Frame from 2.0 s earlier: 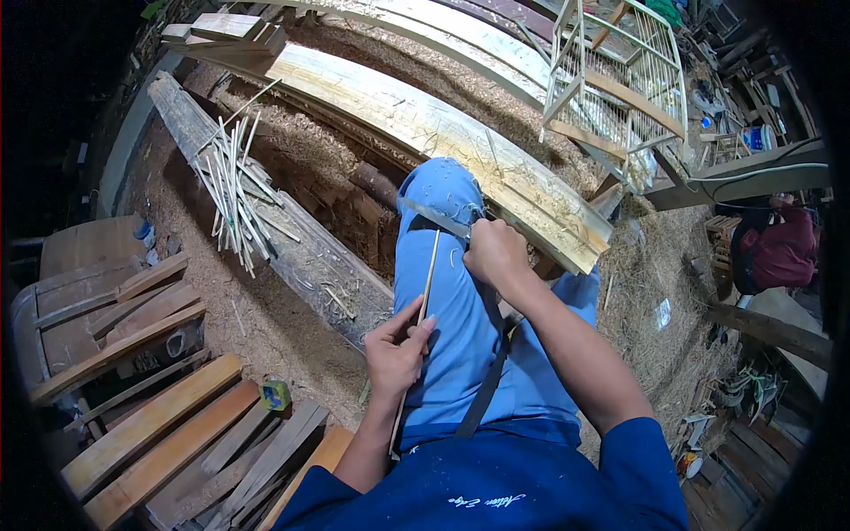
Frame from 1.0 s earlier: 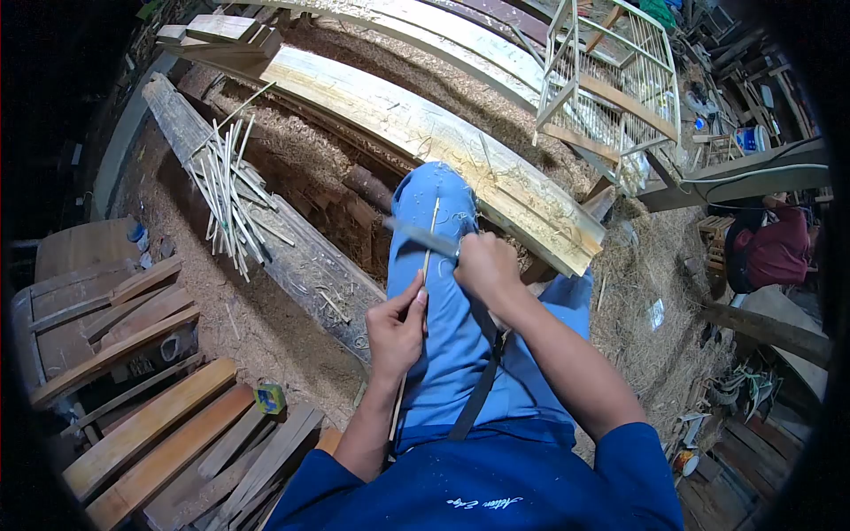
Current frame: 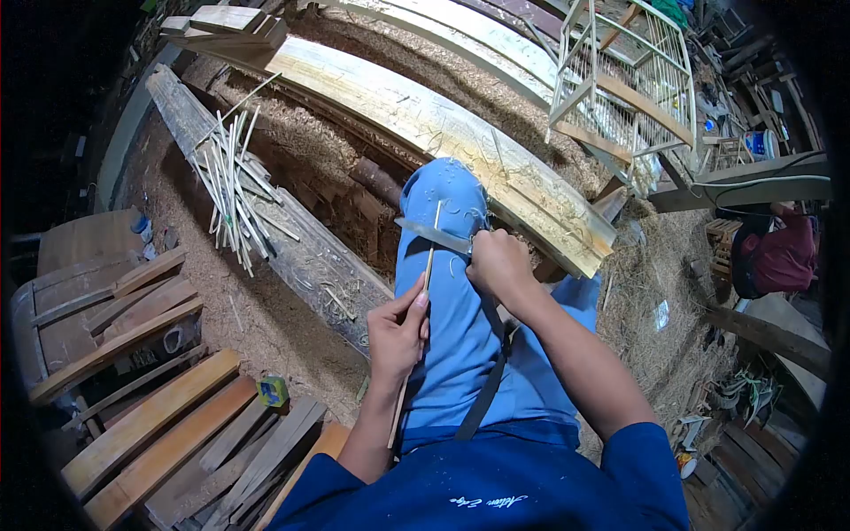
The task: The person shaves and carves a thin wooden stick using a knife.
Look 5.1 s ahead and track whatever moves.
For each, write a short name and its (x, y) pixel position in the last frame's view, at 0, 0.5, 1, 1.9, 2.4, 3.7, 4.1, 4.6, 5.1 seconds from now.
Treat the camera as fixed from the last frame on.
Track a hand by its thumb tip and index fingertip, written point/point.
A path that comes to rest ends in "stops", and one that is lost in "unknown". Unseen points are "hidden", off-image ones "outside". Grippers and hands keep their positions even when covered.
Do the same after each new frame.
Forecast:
steel-bladed knife: (457, 244) (463, 247) (464, 238) (452, 268) (455, 259) (459, 250) (464, 252) (492, 260) (456, 266)
thin wooden stick: (420, 316) (426, 312) (422, 339) (419, 327) (427, 313) (425, 332) (423, 362) (422, 338) (424, 332)
left hand: (425, 297)/(427, 280) (438, 279)/(442, 263) (428, 314)/(432, 295) (427, 301)/(431, 286) (437, 286)/(438, 272) (435, 309)/(432, 288) (430, 346)/(429, 324) (435, 315)/(433, 286) (434, 312)/(433, 287)
right hand: (476, 265)/(484, 257) (486, 268)/(488, 262) (480, 262)/(487, 253) (479, 285)/(485, 276) (482, 278)/(485, 268) (481, 270)/(484, 263) (486, 275)/(491, 268) (496, 281)/(501, 253) (475, 294)/(459, 261)

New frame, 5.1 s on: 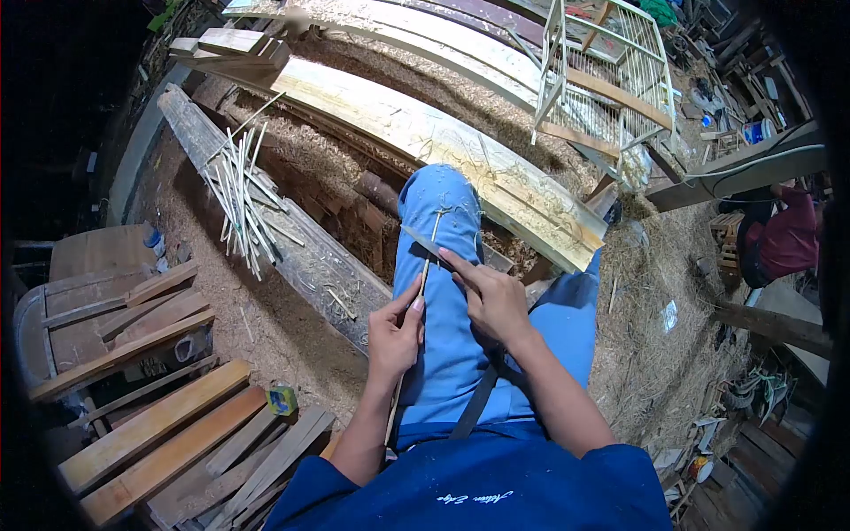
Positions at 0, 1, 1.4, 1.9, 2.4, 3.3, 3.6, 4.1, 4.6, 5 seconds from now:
steel-bladed knife: (442, 258) (475, 251) (517, 246) (563, 220) (511, 180) (425, 237) (429, 242) (424, 252) (439, 229) (438, 239)
thin wooden stick: (414, 321) (428, 365) (450, 367) (482, 346) (450, 300) (414, 262) (415, 264) (416, 267) (422, 301) (418, 266)
left hand: (423, 302)/(422, 279) (430, 363)/(433, 337) (453, 365)/(459, 336) (485, 353)/(487, 330) (448, 328)/(447, 295) (413, 284)/(413, 258) (417, 278)/(416, 255) (418, 298)/(415, 271) (421, 332)/(420, 305) (421, 281)/(419, 256)
right hand: (462, 284)/(444, 252) (476, 259)/(468, 246) (494, 263)/(486, 275) (539, 235)/(525, 235) (507, 198)/(494, 198) (442, 262)/(429, 234) (439, 261)/(428, 231) (440, 275)/(427, 244) (447, 249)/(441, 220) (443, 257)/(437, 227)

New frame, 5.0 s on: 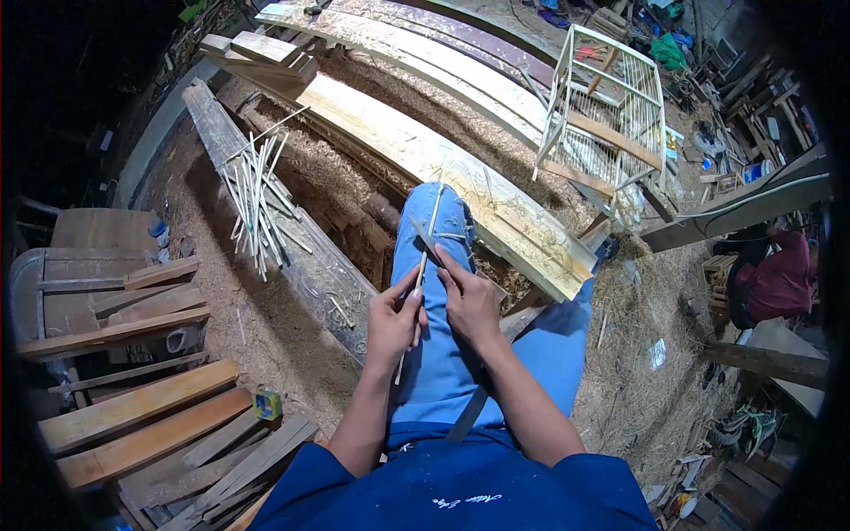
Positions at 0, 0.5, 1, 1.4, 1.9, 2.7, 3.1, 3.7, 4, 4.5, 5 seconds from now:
thin wooden stick: (420, 279) (418, 271) (416, 301) (415, 306) (420, 273) (414, 331) (415, 278) (410, 311) (420, 282) (414, 273) (409, 302)
left hand: (421, 292)/(421, 270) (423, 291)/(418, 270) (416, 330)/(412, 308) (415, 334)/(412, 312) (424, 277)/(423, 258) (412, 343)/(414, 322) (413, 292)/(414, 274) (406, 339)/(405, 320) (423, 290)/(425, 271) (417, 266)/(420, 250) (409, 310)/(410, 292)

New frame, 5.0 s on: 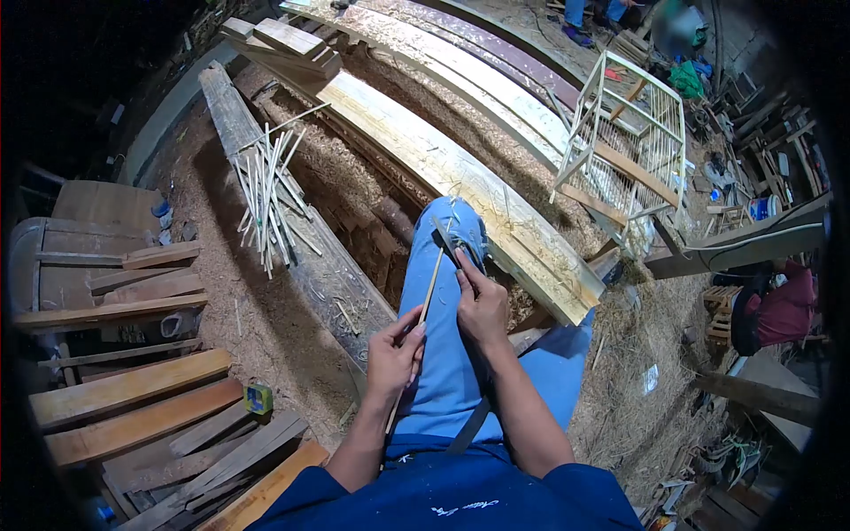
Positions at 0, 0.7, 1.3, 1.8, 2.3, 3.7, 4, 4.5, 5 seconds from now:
steel-bladed knife: (457, 259) (456, 264) (459, 255) (460, 259) (449, 266) (457, 262) (461, 259) (449, 281) (445, 282)
thin wooden stick: (422, 319) (428, 291) (419, 338) (432, 293) (431, 292) (421, 340) (420, 343) (426, 295) (428, 292)
left hand: (423, 327)/(424, 309) (437, 277)/(438, 262) (421, 340)/(422, 323) (444, 278)/(442, 262) (435, 282)/(440, 266) (420, 347)/(423, 328) (416, 352)/(422, 336) (430, 281)/(434, 274) (430, 291)/(433, 279)
right hand: (461, 276)/(460, 253) (463, 280)/(459, 257) (466, 275)/(463, 252) (465, 269)/(463, 247) (456, 284)/(452, 259) (462, 283)/(459, 256) (466, 277)/(464, 252) (457, 302)/(453, 276) (454, 301)/(448, 274)

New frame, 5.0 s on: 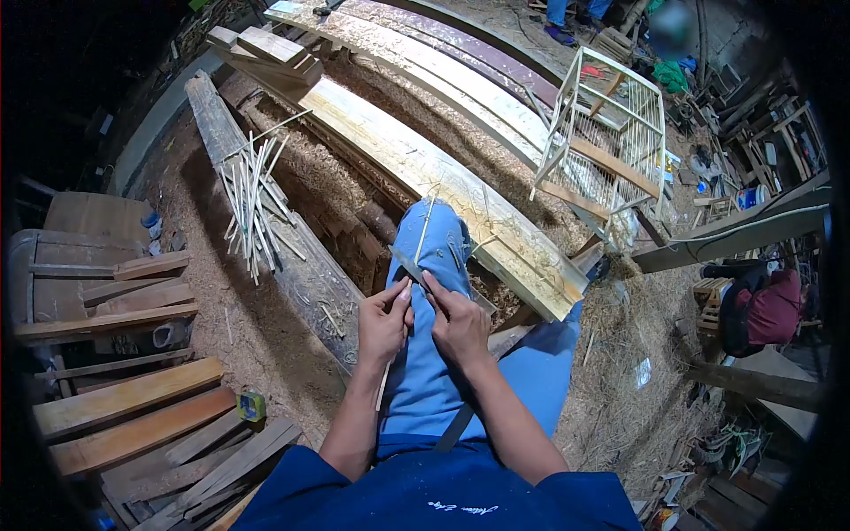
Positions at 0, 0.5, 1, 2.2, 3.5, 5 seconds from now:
steel-bladed knife: (424, 281) (432, 269) (438, 279) (435, 273) (427, 287) (519, 278)
thin wooden stick: (408, 292) (402, 337) (413, 299) (403, 326) (408, 303) (452, 347)
left hand: (409, 290)/(412, 278) (401, 337)/(408, 321) (423, 289)/(420, 274) (404, 323)/(408, 310) (408, 294)/(413, 281) (458, 353)/(458, 328)
right hand: (433, 299)/(426, 273) (440, 288)/(436, 261) (442, 295)/(440, 269) (442, 289)/(440, 263) (435, 306)/(429, 281) (495, 281)/(490, 290)

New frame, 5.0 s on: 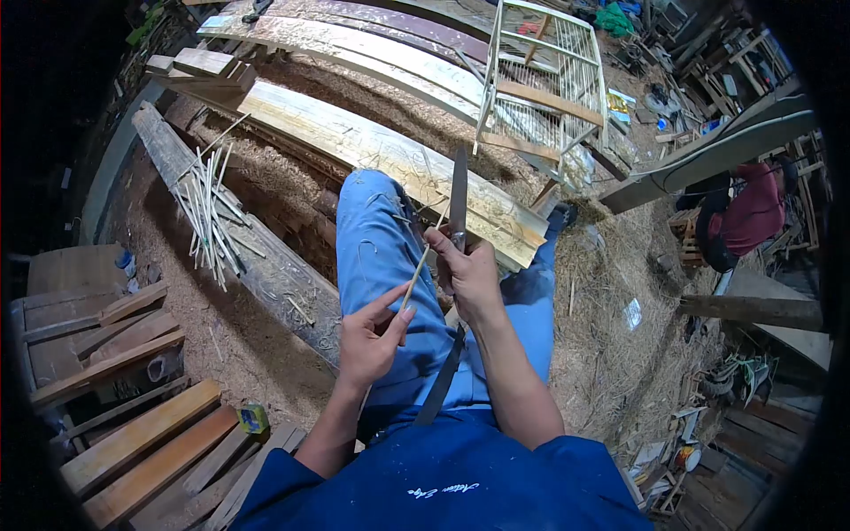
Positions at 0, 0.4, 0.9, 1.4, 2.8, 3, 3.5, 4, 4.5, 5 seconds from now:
steel-bladed knife: (457, 223) (460, 225) (377, 256) (370, 261) (392, 255) (394, 253) (391, 250) (390, 259) stops
thin wooden stick: (402, 307) (402, 311) (354, 284) (359, 275) (360, 272) (362, 271) (360, 271) (359, 272) (358, 287) (361, 284)
left hand: (411, 311)/(407, 286) (402, 315)/(408, 298) (356, 286)/(356, 270) (357, 278)/(359, 266) (363, 266)/(362, 253) (364, 266)/(360, 251) (361, 267)/(358, 249) (362, 268)/(361, 253) (359, 287)/(358, 273) (362, 288)/(361, 272)
right hand: (431, 230)/(431, 241) (438, 234)/(427, 243) (390, 260)/(384, 234) (383, 279)/(371, 253) (397, 268)/(409, 262) (390, 265)/(417, 268) (401, 263)/(415, 265) (396, 271)/(415, 282) stops

